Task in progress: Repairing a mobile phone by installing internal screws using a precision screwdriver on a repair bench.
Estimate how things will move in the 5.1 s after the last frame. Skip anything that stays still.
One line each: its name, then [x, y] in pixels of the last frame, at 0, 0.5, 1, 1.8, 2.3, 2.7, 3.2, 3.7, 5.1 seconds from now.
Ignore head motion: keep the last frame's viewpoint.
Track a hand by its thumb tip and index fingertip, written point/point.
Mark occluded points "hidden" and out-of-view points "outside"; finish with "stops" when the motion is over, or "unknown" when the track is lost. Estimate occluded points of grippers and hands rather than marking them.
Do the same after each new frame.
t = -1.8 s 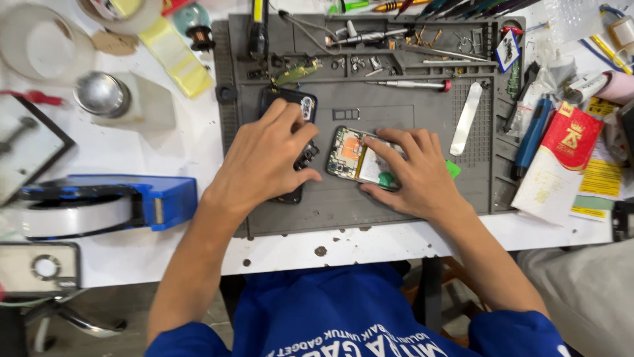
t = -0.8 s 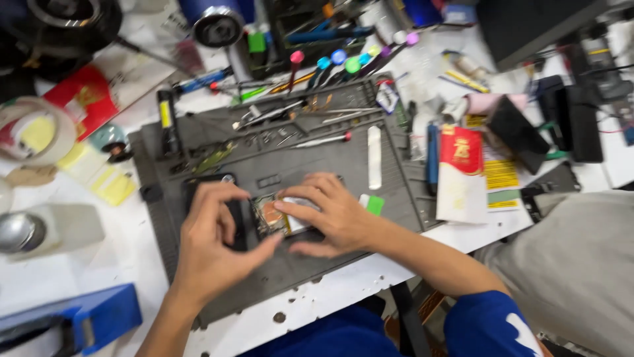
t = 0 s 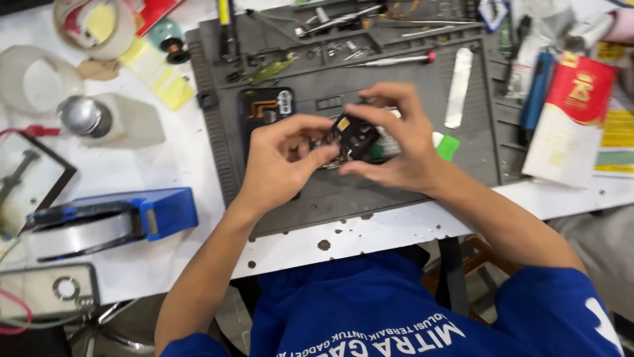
opened phone body with white battery: [381, 144] [381, 144] [381, 144] [351, 139] [359, 138] [361, 137] [367, 138] [366, 139] [358, 134]
black motherboard cover plate: [354, 136] [334, 140] [347, 119] [323, 147] [328, 146] [331, 147] [338, 141] [339, 142] [333, 134]
silver precision screwdriver with red cap: [396, 60] [396, 60] [396, 60] [396, 60] [396, 60] [396, 60] [390, 61] [417, 68] [403, 73]
left hand: [335, 147]/[333, 122] [320, 123]/[318, 110] [335, 140]/[315, 139] [310, 139]/[300, 125] [318, 144]/[306, 123] [323, 154]/[309, 129] [336, 137]/[323, 131] [331, 139]/[320, 144] [275, 124]/[265, 119]
right hand: [338, 159]/[348, 104] [351, 124]/[357, 116] [332, 156]/[350, 88] [314, 173]/[309, 118] [321, 162]/[313, 118] [324, 167]/[322, 118] [408, 57]/[412, 52] [426, 60]/[431, 43] [384, 95]/[425, 44]

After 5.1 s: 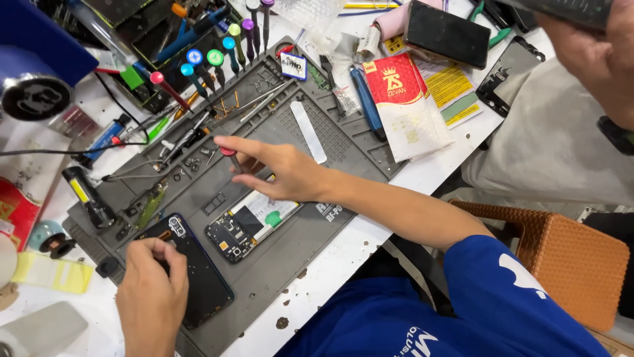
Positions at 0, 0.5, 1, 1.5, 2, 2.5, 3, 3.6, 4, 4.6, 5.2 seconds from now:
black motherboard cover plate: [232, 236] [232, 236] [232, 236] [232, 236] [232, 236] [232, 236] [232, 236] [224, 236] [217, 239] [204, 246] [204, 246]
silver precision screwdriver with red cap: [234, 162] [236, 178] [250, 210] [252, 207] [249, 206] [245, 205] [245, 193] [234, 200] [234, 203] [220, 227] [218, 230]
left hand: [172, 252]/[162, 253] [200, 240]/[206, 249] [226, 240]/[229, 240] [230, 238]/[242, 240] [223, 236]/[236, 238] [220, 237]/[232, 234] [211, 241]/[212, 229] [211, 247]/[213, 242] [211, 252]/[214, 247] [174, 251]/[177, 244] [168, 269]/[170, 272]
right hand: [236, 183]/[223, 143] [235, 198]/[228, 160] [240, 232]/[258, 189] [246, 225]/[267, 181] [244, 224]/[270, 170] [241, 219]/[262, 168] [238, 210]/[257, 156] [234, 210]/[227, 169] [236, 213]/[225, 175] [223, 227]/[216, 214] [221, 225]/[215, 218]

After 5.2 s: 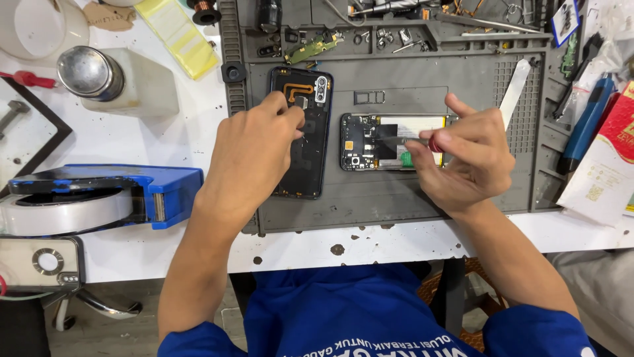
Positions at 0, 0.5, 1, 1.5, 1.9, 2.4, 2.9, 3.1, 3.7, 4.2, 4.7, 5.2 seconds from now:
silver precision screwdriver with red cap: [413, 142] [415, 133] [407, 134] [405, 134] [397, 134] [398, 127] [396, 128] [408, 124] [472, 135] [458, 146] [413, 135] [386, 134]
left hand: [289, 128]/[288, 132] [296, 129]/[294, 141] [286, 136]/[291, 138] [309, 108]/[296, 115] [332, 110]/[328, 113] [352, 118]/[359, 125] [350, 114]/[360, 125] [354, 117]/[364, 130] [382, 146]/[382, 159] [378, 146]/[377, 160] [335, 112]/[343, 103] [334, 119]/[326, 120]
right hand: [416, 139]/[442, 132] [417, 135]/[441, 129] [404, 138]/[430, 128] [384, 138]/[422, 126] [376, 141]/[416, 126] [383, 134]/[416, 108] [379, 135]/[418, 106] [388, 133]/[447, 98] [431, 145]/[550, 117] [426, 145]/[539, 142] [378, 145]/[453, 121] [361, 146]/[414, 121]

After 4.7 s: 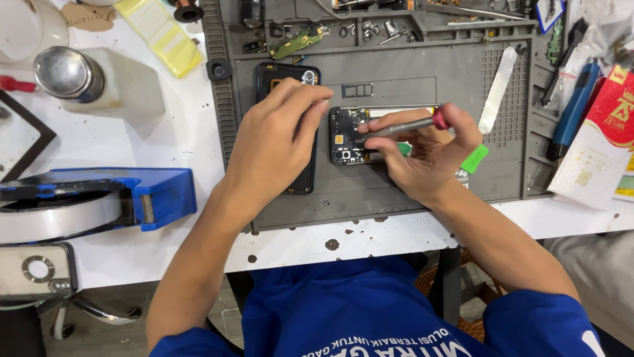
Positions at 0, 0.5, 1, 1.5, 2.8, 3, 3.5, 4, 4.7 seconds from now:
silver precision screwdriver with red cap: [402, 127] [376, 127] [357, 147] [367, 130] [349, 148] [352, 144] [358, 130] [408, 103] [383, 112]
left hand: [323, 106]/[331, 98] [323, 114]/[315, 115] [299, 120]/[293, 122] [306, 151]/[301, 145] [295, 141]/[305, 142] [297, 140]/[305, 143] [298, 140]/[305, 141] [337, 139]/[326, 139] [293, 84]/[277, 99]
right hand: [369, 139]/[441, 112] [351, 140]/[403, 112] [349, 149]/[360, 141] [346, 138]/[379, 124] [338, 159]/[357, 146] [360, 133]/[356, 141] [340, 141]/[376, 116] [387, 108]/[449, 77] [363, 125]/[408, 97]

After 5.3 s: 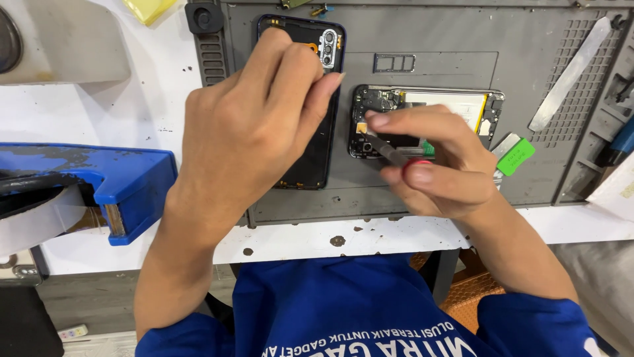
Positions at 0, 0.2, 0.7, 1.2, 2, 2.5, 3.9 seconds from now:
silver precision screwdriver with red cap: [392, 155] [405, 159] [412, 159] [403, 153] [387, 145] [551, 145] [477, 163]
left hand: [323, 61]/[295, 89] [325, 61]/[294, 87] [328, 67]/[310, 80] [344, 88]/[336, 93] [354, 94]/[355, 103] [393, 125]/[391, 134] [378, 110]/[387, 95]
right hand: [387, 167]/[418, 172] [376, 168]/[423, 173] [384, 161]/[432, 165] [367, 163]/[409, 162] [365, 148]/[402, 151] [462, 139]/outside [434, 161]/[545, 160]

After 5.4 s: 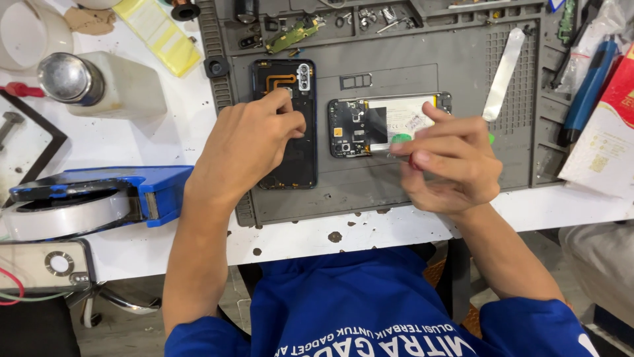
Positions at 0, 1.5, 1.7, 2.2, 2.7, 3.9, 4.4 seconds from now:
silver precision screwdriver with red cap: [401, 157] [392, 152] [461, 136] [451, 134] [446, 137] [403, 84] [387, 84]
left hand: [288, 126]/[292, 134] [346, 120]/[353, 130] [361, 131]/[357, 144] [361, 135]/[359, 147] [361, 132]/[355, 144] [307, 97]/[312, 95] [299, 101]/[302, 99]
right hand: [405, 154]/[417, 157] [374, 155]/[416, 142] [405, 145]/[522, 123] [407, 141]/[534, 121] [400, 134]/[521, 137] [381, 95]/[447, 52] [376, 91]/[404, 62]

